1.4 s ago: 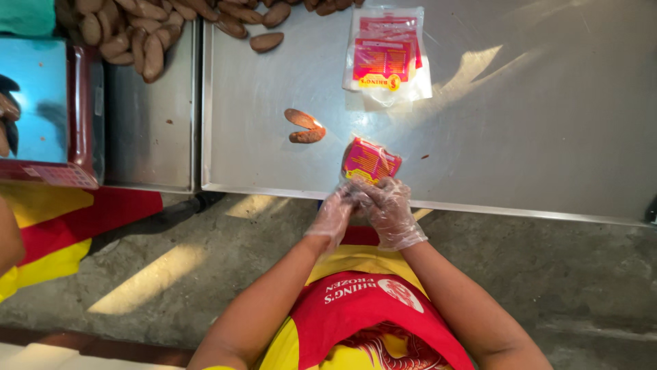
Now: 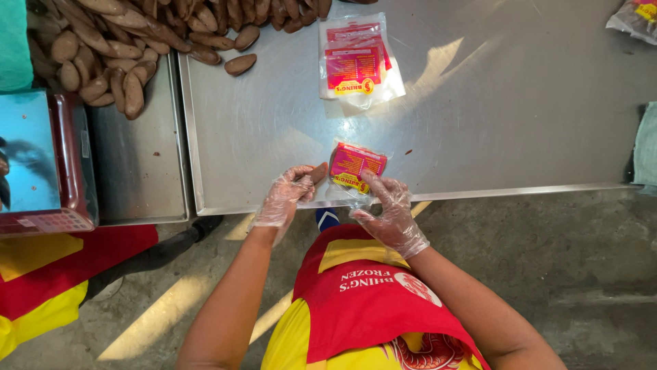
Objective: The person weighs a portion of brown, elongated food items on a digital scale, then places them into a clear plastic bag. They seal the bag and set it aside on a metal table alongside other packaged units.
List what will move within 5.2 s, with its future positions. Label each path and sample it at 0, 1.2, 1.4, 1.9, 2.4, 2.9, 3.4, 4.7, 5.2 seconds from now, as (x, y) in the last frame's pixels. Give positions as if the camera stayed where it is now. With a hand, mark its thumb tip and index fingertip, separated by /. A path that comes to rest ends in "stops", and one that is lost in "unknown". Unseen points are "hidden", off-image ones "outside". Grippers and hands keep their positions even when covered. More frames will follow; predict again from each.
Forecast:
pink and yellow printed plastic bag of sausage slices: (355, 171) (356, 169) (356, 169) (356, 169) (356, 169) (356, 169) (364, 165) (370, 166) (372, 167)
brown sausage slice: (317, 173) (360, 209) (361, 204) (349, 212) (337, 219) (326, 226) (351, 200) hidden hidden
brown sausage slice: hidden hidden hidden hidden hidden (426, 159) (437, 155) (433, 161) (383, 208)
left hand: (312, 178)/(316, 171) (349, 211)/(349, 215) (352, 208)/(353, 212) (379, 228)/(376, 222) (391, 240)/(391, 238) (330, 232)/(330, 236) (349, 212)/(356, 198) (357, 202)/(361, 202) (376, 219)/(377, 202)
right hand: (354, 212)/(363, 176) (386, 199)/(389, 193) (392, 191)/(396, 186) (383, 208)/(385, 199) (397, 204)/(401, 201) (411, 171)/(429, 144) (372, 196)/(375, 188) (432, 171)/(439, 152) (384, 218)/(376, 198)

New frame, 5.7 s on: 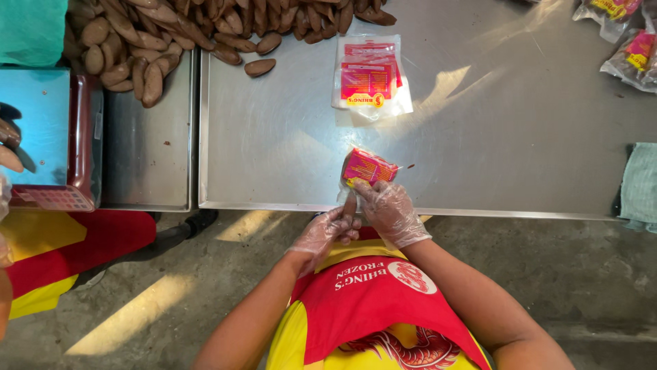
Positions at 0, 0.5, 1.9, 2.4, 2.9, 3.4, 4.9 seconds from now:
pink and yellow printed plastic bag of sausage slices: (369, 172) (373, 175) (389, 195) (399, 198) (414, 200) (418, 202) (399, 186)
left hand: (349, 220)/(356, 213) (356, 194)/(363, 197) (365, 190)/(371, 184) (395, 186)/(390, 184) (391, 197)/(394, 146) (387, 149)/(392, 167) (387, 189)/(386, 168)
right hand: (361, 199)/(356, 179) (362, 207)/(354, 190) (406, 194)/(396, 172) (423, 177)/(427, 152) (421, 175)/(395, 172) (423, 191)/(415, 174) (398, 199)/(405, 176)

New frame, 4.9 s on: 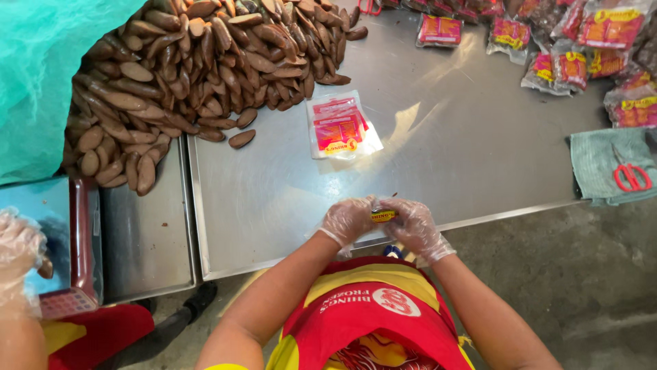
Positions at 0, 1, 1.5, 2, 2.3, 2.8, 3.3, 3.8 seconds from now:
pink and yellow printed plastic bag of sausage slices: (382, 214) (535, 72) outside outside (493, 4) stops
empty pink and yellow printed plastic bag: (338, 137) (338, 137) (338, 137) (338, 137) (338, 137) (338, 137) (338, 137) (294, 159)
left hand: (376, 221)/(370, 204) (419, 180)/(414, 182) (368, 266)/(364, 266) (376, 248)/(371, 250) (368, 247)/(365, 248) (323, 163)/(309, 164) (313, 157)/(300, 152) (295, 159)/(290, 145)
right hand: (389, 228)/(388, 206) (485, 111)/(482, 112) (499, 6)/(483, 19) (478, 1)/(470, 6) (478, 39)/(486, 37) (404, 193)/(399, 183) (384, 197)/(379, 193) (375, 138)/(386, 130)

